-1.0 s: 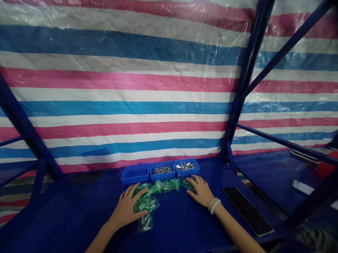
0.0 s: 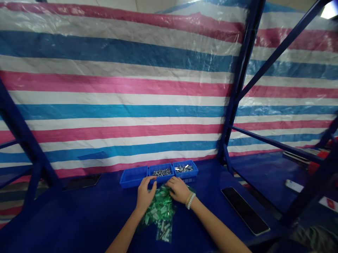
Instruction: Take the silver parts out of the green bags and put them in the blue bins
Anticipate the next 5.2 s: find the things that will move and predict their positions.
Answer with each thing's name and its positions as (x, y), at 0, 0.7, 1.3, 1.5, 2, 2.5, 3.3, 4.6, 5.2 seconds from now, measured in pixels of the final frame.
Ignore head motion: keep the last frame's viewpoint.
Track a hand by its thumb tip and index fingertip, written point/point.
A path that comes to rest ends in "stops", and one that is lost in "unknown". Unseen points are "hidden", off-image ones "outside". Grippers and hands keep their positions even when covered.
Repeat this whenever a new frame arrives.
small green bag of silver parts: hidden (162, 185) (165, 186) (164, 190) (138, 171) (141, 177) stops
small green bag of silver parts: hidden hidden hidden hidden hidden hidden (161, 185) (132, 171) (131, 180)
bunch of green bags of silver parts: (182, 195) (175, 190) stops
left hand: (155, 182)/(156, 178) (159, 185)/(157, 183) (158, 194)/(163, 198) (160, 193)/(161, 195) (136, 171)/(135, 168) unknown
right hand: (170, 192)/(164, 186) (169, 182)/(167, 179) (174, 188)/(170, 193) (172, 189)/(168, 189) (177, 177)/(176, 174) (176, 178)/(175, 177) (170, 184)/(169, 179) (176, 180)/(174, 177) (173, 184)/(170, 184)

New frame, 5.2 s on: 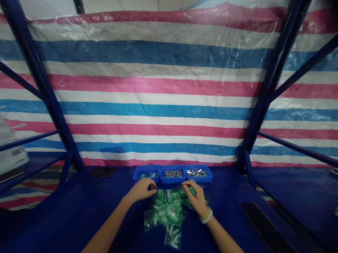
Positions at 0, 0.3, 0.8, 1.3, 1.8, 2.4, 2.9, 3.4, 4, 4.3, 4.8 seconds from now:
small green bag of silver parts: hidden (160, 195) (161, 190) (176, 186) (178, 186) (153, 167) (154, 172) (153, 173) (153, 173) (153, 173) hidden
small green bag of silver parts: (151, 220) (151, 220) (151, 220) (151, 220) (151, 220) (151, 220) (151, 220) (150, 218) (175, 190) (175, 190) (166, 182)
left hand: (154, 187)/(155, 186) (159, 202)/(157, 193) (160, 186)/(159, 183) (174, 187)/(172, 182) (168, 188)/(172, 195) (152, 167)/(151, 163) (153, 174)/(152, 169) (147, 219)/(148, 211) (172, 189)/(171, 187) (168, 192)/(172, 197) (161, 179)/(160, 175)
right hand: (185, 186)/(182, 186) (183, 188)/(180, 189) (183, 187)/(180, 185) (180, 189)/(181, 188) (188, 188)/(184, 192) (188, 181)/(186, 176) (186, 182)/(183, 181) (184, 185)/(181, 185) (178, 190)/(179, 186) (185, 191)/(181, 195) (183, 188)/(183, 177)

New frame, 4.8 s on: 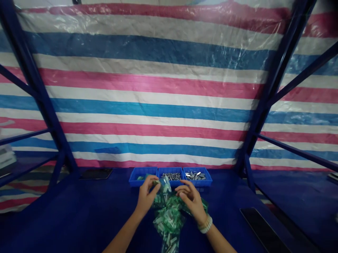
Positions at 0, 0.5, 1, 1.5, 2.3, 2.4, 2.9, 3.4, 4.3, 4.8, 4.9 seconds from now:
small green bag of silver parts: (164, 187) (144, 178) (144, 178) hidden hidden hidden hidden hidden hidden hidden hidden
small green bag of silver parts: (158, 200) (158, 200) (161, 201) (164, 190) (174, 197) (175, 195) (142, 173) (141, 177) (141, 177) hidden hidden
small green bag of silver parts: hidden hidden hidden hidden hidden hidden (170, 200) (170, 200) (171, 192) (175, 196) (174, 196)
left hand: (158, 183)/(157, 179) (138, 174)/(141, 173) (157, 199)/(157, 194) (162, 190)/(159, 183) (167, 198)/(168, 200) (169, 197)/(168, 193) (139, 170)/(141, 168) (158, 185)/(158, 185) (168, 190)/(165, 186) (167, 199)/(171, 206) (167, 199)/(171, 205)
right hand: (182, 193)/(182, 182) (185, 189)/(184, 185) (183, 190)/(181, 189) (178, 193)/(178, 186) (182, 196)/(179, 197) (180, 196)/(178, 190) (184, 187)/(181, 184) (185, 187)/(182, 185) (177, 194)/(176, 188) (185, 196)/(181, 202) (184, 196)/(180, 200)

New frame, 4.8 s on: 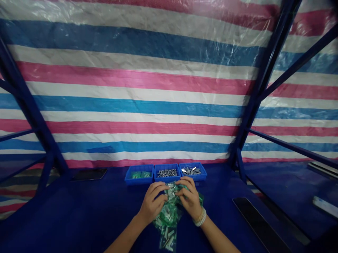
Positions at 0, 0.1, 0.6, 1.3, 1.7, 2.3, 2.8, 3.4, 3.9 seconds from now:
small green bag of silver parts: (172, 192) (171, 192) (156, 175) hidden hidden hidden hidden hidden hidden
small green bag of silver parts: hidden hidden (170, 198) (170, 198) (170, 191) (173, 191) (173, 189) (138, 173) hidden
left hand: (164, 195)/(168, 202) (164, 196)/(167, 201) (153, 175)/(151, 171) (155, 179)/(154, 180) (167, 189)/(163, 190) (164, 191)/(170, 195) (168, 191)/(167, 192) (133, 171)/(135, 168) (148, 180)/(149, 178)
right hand: (181, 192)/(177, 197) (180, 192)/(176, 196) (182, 181)/(180, 178) (186, 180)/(184, 179) (183, 181)/(181, 181) (181, 190)/(178, 193) (178, 190)/(176, 187) (179, 184)/(177, 183) (179, 187)/(176, 188)

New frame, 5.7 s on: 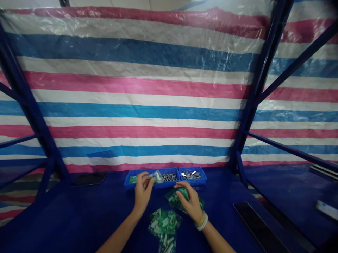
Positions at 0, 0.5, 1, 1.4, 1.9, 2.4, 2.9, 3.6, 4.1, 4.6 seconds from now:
small green bag of silver parts: (156, 176) (151, 177) (146, 177) (146, 177) (146, 177) (146, 177) (146, 177) hidden hidden hidden
small green bag of silver parts: (156, 223) (156, 223) (158, 209) (160, 198) (169, 197) (169, 197) (165, 192) (145, 178) (145, 178) hidden
small green bag of silver parts: hidden hidden hidden hidden hidden hidden hidden (159, 203) (156, 195) (168, 199)
left hand: (152, 179)/(149, 175) (150, 183)/(151, 180) (160, 209)/(160, 200) (160, 195)/(158, 192) (168, 197)/(164, 195) (163, 203)/(166, 210) (161, 189)/(158, 184) (145, 183)/(146, 181) (160, 198)/(158, 193) (167, 197)/(167, 190)
right hand: (178, 192)/(177, 185) (184, 186)/(182, 187) (182, 188)/(179, 190) (180, 190)/(178, 190) (172, 196)/(172, 195) (179, 199)/(175, 203) (176, 197)/(176, 184) (180, 190)/(178, 185) (180, 191)/(177, 187) (172, 197)/(174, 197)

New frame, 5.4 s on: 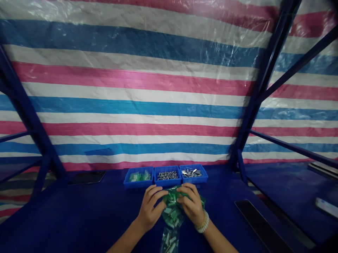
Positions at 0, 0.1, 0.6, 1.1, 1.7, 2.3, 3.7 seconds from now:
small green bag of silver parts: (172, 197) (172, 197) (170, 193) (139, 175) (139, 175) (139, 175) hidden
small green bag of silver parts: (169, 212) (169, 212) (169, 212) (169, 212) (166, 208) (170, 194) (145, 173)
left hand: (163, 200)/(166, 207) (163, 200)/(166, 208) (166, 194)/(163, 189) (132, 172)/(130, 166) (167, 211)/(166, 202) (167, 196)/(164, 193) (143, 172)/(141, 170)
right hand: (182, 197)/(177, 203) (182, 197)/(177, 203) (178, 192)/(176, 185) (184, 184)/(182, 182) (188, 182)/(185, 180) (174, 196)/(176, 196) (205, 184)/(203, 183)

